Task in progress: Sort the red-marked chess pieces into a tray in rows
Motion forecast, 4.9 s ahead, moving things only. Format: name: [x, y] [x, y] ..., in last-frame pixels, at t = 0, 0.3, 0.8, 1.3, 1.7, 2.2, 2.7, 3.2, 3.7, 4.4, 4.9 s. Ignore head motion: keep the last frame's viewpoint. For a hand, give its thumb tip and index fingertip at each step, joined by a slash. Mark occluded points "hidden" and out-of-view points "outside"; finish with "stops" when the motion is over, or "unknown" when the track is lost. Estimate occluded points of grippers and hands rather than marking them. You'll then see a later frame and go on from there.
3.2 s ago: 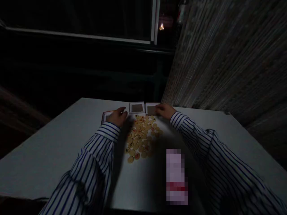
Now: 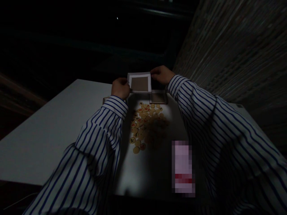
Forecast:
small silver-rimmed tray: [139, 83] [142, 84] [147, 83] [157, 87] [164, 92] [167, 98] [169, 106] [180, 113] [185, 117] [186, 120] [182, 123]
left hand: [127, 86]/[128, 80] [128, 86]/[129, 80] [132, 88]/[133, 78] [142, 92]/[141, 82] [150, 97]/[148, 88] [155, 103]/[152, 95] [155, 111]/[154, 102] [167, 118]/[166, 110] [175, 122]/[173, 114] [176, 126]/[175, 120] [174, 129]/[173, 122]
right hand: [152, 76]/[147, 75] [156, 77]/[150, 76] [163, 78]/[156, 76] [174, 84]/[165, 79] [181, 90]/[174, 83] [182, 95]/[177, 88] [186, 105]/[180, 95] [196, 113]/[191, 102] [199, 118]/[195, 107] [198, 123]/[195, 115] [193, 127]/[189, 120]

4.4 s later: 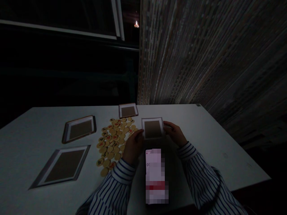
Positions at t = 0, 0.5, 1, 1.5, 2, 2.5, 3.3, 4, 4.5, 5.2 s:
left hand: [144, 137]/[144, 131] [145, 139]/[145, 133] [144, 140]/[145, 133] [145, 139]/[146, 132] [143, 143]/[143, 135] [149, 152]/[151, 146] [149, 156]/[152, 150] [152, 157]/[154, 152] [147, 148]/[148, 142] [146, 149]/[147, 144]
right hand: [164, 129]/[161, 122] [163, 133]/[160, 127] [163, 133]/[160, 127] [162, 133]/[158, 128] [168, 134]/[166, 130] [164, 146]/[160, 145] [160, 151]/[156, 150] [162, 151]/[159, 152] [166, 141]/[164, 137] [166, 140]/[165, 134]

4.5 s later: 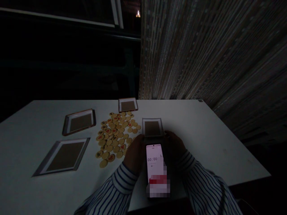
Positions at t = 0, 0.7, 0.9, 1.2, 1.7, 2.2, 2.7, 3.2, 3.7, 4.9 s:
left hand: [145, 142]/[146, 136] [144, 143]/[146, 138] [136, 142]/[137, 136] [120, 144]/[120, 136] [117, 151]/[118, 145] [119, 150]/[121, 147] [123, 148]/[123, 147] [124, 147]/[122, 147] [124, 147]/[122, 146] [127, 142]/[124, 139]
right hand: [165, 136]/[163, 132] [165, 135]/[164, 129] [165, 135]/[162, 130] [159, 135]/[157, 133] [145, 140]/[142, 139] [132, 147]/[132, 145] [129, 146]/[129, 144] [129, 145]/[128, 143] [131, 144]/[130, 142] [143, 136]/[140, 133]

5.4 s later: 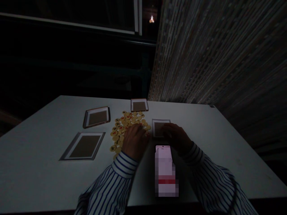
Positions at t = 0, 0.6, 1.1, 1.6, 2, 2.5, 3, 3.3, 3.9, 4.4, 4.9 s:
round red-marked wooden chess piece: [147, 134] [156, 129] [160, 126] [161, 128] [162, 129] hidden hidden hidden hidden hidden hidden
left hand: [148, 134]/[146, 131] [157, 130]/[156, 129] [161, 127]/[159, 126] [161, 130]/[161, 128] [162, 131]/[163, 129] stops
right hand: [164, 133]/[161, 130] [171, 131]/[168, 127] [174, 128]/[170, 125] [173, 126]/[169, 123] [170, 128]/[167, 126] [168, 129]/[165, 128] stops

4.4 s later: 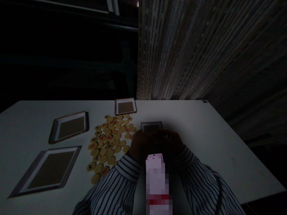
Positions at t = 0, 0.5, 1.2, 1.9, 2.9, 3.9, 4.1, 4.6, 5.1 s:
left hand: [152, 139]/[156, 134] [153, 138]/[156, 134] [155, 137]/[158, 134] [154, 137]/[157, 133] [155, 137]/[160, 133] [155, 144]/[156, 143] stops
right hand: [159, 134]/[156, 132] [159, 135]/[156, 133] [158, 134]/[156, 133] [160, 136]/[157, 132] [159, 137]/[157, 131] [163, 138]/[163, 133] stops

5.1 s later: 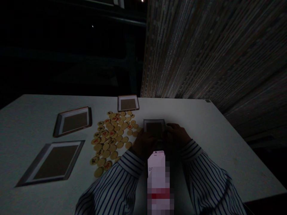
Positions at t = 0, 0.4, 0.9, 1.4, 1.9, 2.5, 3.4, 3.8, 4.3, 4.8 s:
left hand: [157, 142]/[157, 142] [157, 141]/[157, 142] [157, 141]/[157, 142] [157, 141]/[156, 142] [158, 141]/[157, 142] [161, 142]/[161, 137] stops
right hand: [164, 137]/[164, 132] [165, 136]/[162, 132] [165, 136]/[162, 133] [165, 137]/[163, 135] [166, 137]/[163, 134] [170, 134]/[167, 129] [168, 136]/[165, 131] stops

